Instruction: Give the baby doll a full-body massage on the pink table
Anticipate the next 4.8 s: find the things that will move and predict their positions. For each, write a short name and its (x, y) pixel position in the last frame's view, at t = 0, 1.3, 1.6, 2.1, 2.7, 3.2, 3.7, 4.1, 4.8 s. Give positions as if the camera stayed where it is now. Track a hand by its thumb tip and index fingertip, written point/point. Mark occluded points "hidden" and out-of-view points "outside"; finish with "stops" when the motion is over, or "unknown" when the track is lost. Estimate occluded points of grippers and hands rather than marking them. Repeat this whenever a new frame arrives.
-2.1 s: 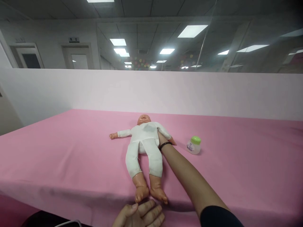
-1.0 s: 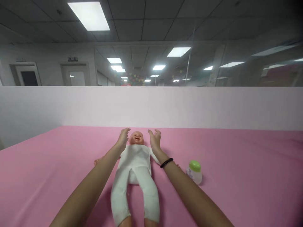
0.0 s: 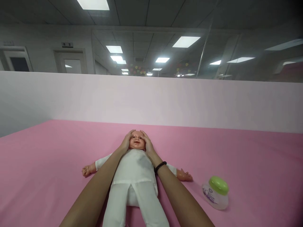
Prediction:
left hand: (134, 134)/(136, 130) (137, 136)/(136, 131) (136, 134)/(136, 131) (135, 134)/(136, 131) (135, 135)/(136, 130) (136, 135)/(136, 130) (136, 146)/(133, 130) stops
right hand: (141, 136)/(140, 130) (140, 136)/(140, 131) (141, 136)/(140, 131) (140, 136)/(140, 130) (141, 135)/(140, 131) (140, 135)/(141, 131) (137, 148)/(142, 130) stops

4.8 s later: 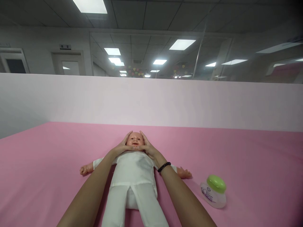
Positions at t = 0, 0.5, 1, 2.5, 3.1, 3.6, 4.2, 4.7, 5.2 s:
baby doll in white onesie: (134, 177) (133, 178) (133, 178) (132, 178) (128, 192) stops
clear bottle with green cap: (214, 192) (214, 192) (214, 192) (214, 192) (214, 192) (199, 198) (181, 199) (205, 198) (214, 196)
left hand: (135, 148)/(132, 131) (135, 148)/(132, 131) (135, 148)/(131, 131) (130, 140)/(129, 133) (106, 159)/(106, 155) (153, 155)/(159, 158) (151, 158)/(167, 168) (137, 152)/(152, 152) (118, 139)/(127, 131)
right hand: (137, 148)/(141, 132) (137, 148)/(140, 132) (137, 148)/(140, 132) (132, 146)/(142, 132) (180, 163)/(181, 159) (187, 179)/(185, 178) (168, 176)/(168, 163) (181, 167)/(176, 158) (116, 144)/(118, 134)

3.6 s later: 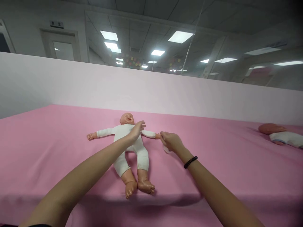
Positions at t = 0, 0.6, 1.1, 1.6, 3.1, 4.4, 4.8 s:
clear bottle with green cap: (168, 146) (157, 145) (170, 143) (175, 143) stops
left hand: (144, 122)/(147, 124) (143, 125)/(152, 132) (134, 120)/(143, 122) (123, 111)/(128, 108) (127, 132)/(128, 132) (127, 133)/(128, 135) (128, 132)/(126, 128)
right hand: (163, 137)/(162, 138) (151, 134)/(153, 129) (159, 129)/(158, 126) (123, 112)/(122, 109) (131, 131)/(129, 131) (130, 132)/(129, 131) (129, 132)/(132, 126)

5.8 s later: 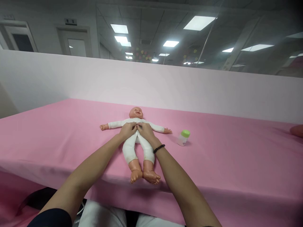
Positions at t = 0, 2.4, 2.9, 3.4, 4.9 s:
left hand: (137, 126)/(139, 126) (122, 116)/(120, 112) (129, 125)/(130, 120) (115, 116)/(112, 115) (116, 115)/(113, 115)
right hand: (138, 125)/(135, 125) (155, 119)/(157, 114) (150, 127)/(149, 121) (163, 121)/(163, 121) (163, 121)/(165, 120)

